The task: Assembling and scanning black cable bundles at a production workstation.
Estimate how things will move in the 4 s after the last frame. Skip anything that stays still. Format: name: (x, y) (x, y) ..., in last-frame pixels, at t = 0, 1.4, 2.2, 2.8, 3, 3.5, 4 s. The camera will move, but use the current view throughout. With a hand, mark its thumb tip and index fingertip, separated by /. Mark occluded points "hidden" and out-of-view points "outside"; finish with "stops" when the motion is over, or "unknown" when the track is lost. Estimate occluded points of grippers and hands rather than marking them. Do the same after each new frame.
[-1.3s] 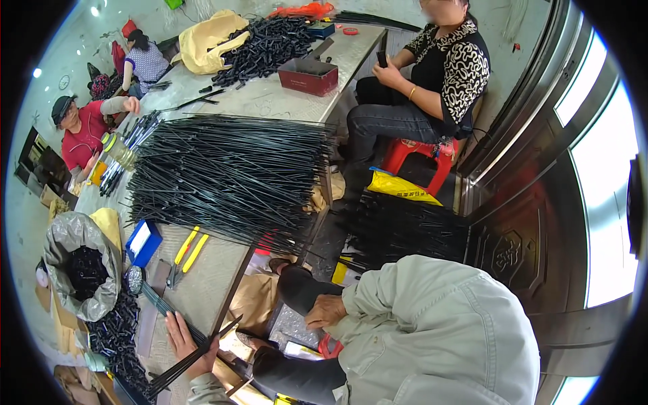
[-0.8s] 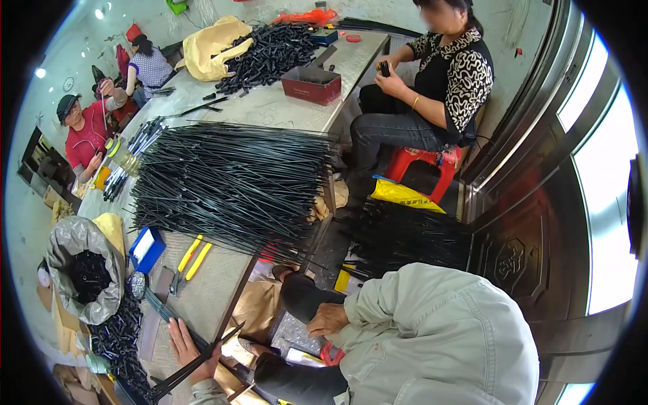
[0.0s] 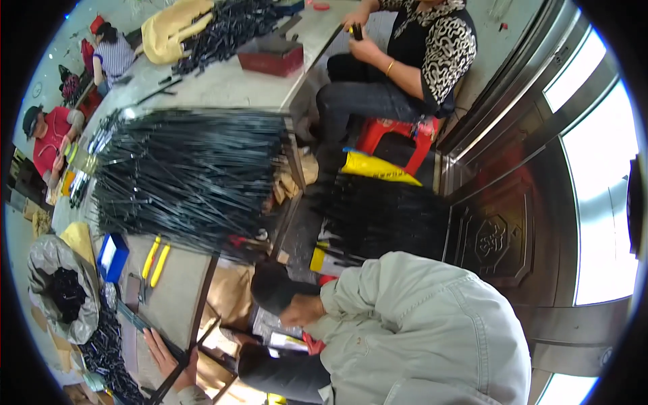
right hand: (286, 325)/(291, 320) (286, 315)/(285, 312) (287, 307)/(286, 304) (288, 304)/(288, 302) (287, 306)/(287, 304) (256, 326)/(256, 323) (274, 323)/(274, 320)

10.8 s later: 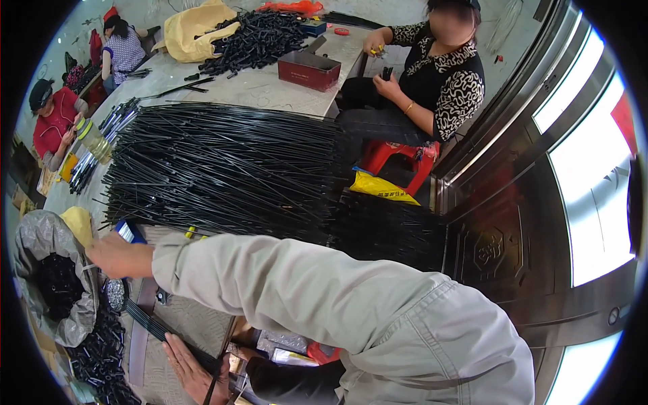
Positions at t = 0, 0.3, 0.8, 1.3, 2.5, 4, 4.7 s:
thin silver wire: (91, 266) (102, 274) hidden hidden hidden hidden hidden
right hand: (107, 267)/(99, 257) (128, 297)/(120, 287) (127, 300)/(124, 293) (127, 299)/(125, 294) (126, 300)/(120, 295) (129, 303)/(127, 301) (124, 307)/(123, 306)

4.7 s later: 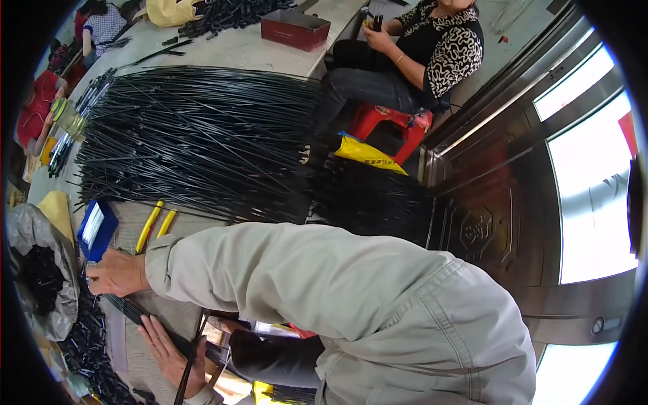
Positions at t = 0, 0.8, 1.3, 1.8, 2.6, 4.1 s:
bundle of black umbrella ribs: (182, 345) hidden hidden (189, 343) (193, 338) (188, 339)
right hand: (107, 291)/(106, 290) (111, 284)/(108, 282) (106, 286)/(102, 283) (108, 284)/(103, 282) (107, 241)/(100, 237) (184, 286)/(175, 284)

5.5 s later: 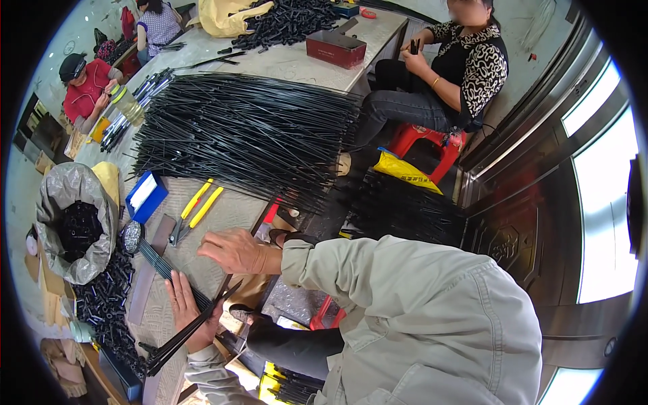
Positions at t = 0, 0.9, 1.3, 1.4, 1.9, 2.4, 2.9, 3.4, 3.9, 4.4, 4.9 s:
bundle of black umbrella ribs: hidden (206, 303) (200, 287) (204, 293) (203, 295) (202, 298) (206, 303) (203, 305) (203, 304) (207, 312) (205, 296)
right hand: (210, 256)/(206, 253) (158, 221)/(154, 216) (149, 227)/(146, 228) (151, 225)/(150, 227) (157, 214)/(154, 215) (151, 223)/(150, 225) (149, 233)/(148, 231) (148, 229)/(150, 229) (149, 226)/(152, 229) (159, 230)/(154, 226) (153, 219)/(152, 218)

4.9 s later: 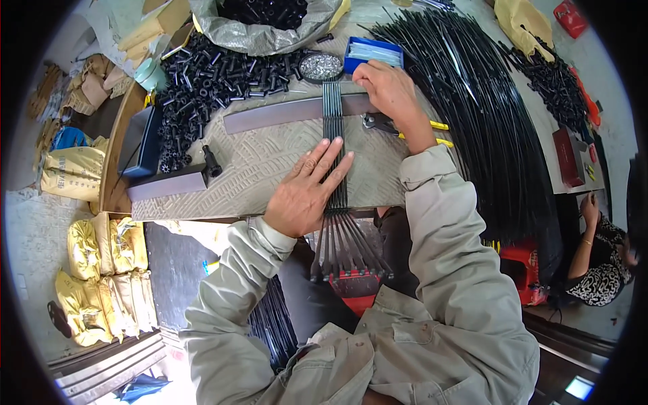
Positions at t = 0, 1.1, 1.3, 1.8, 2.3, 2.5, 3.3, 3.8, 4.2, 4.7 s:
thin silver wire: hidden hidden hidden hidden hidden hidden (324, 52) (328, 69) (305, 84) (305, 85)
left hand: (334, 201)/(350, 154) (339, 213)/(338, 151) (341, 216)/(340, 154) unknown
right hand: (361, 81)/(361, 79) (343, 33)/(343, 33) (359, 42)/(359, 41) (362, 50)/(363, 47) (365, 48)/(364, 48) (364, 43)/(364, 43) (335, 66)/(335, 61) (332, 91)/(334, 91) (296, 115)/(305, 114) (295, 116)/(308, 117)

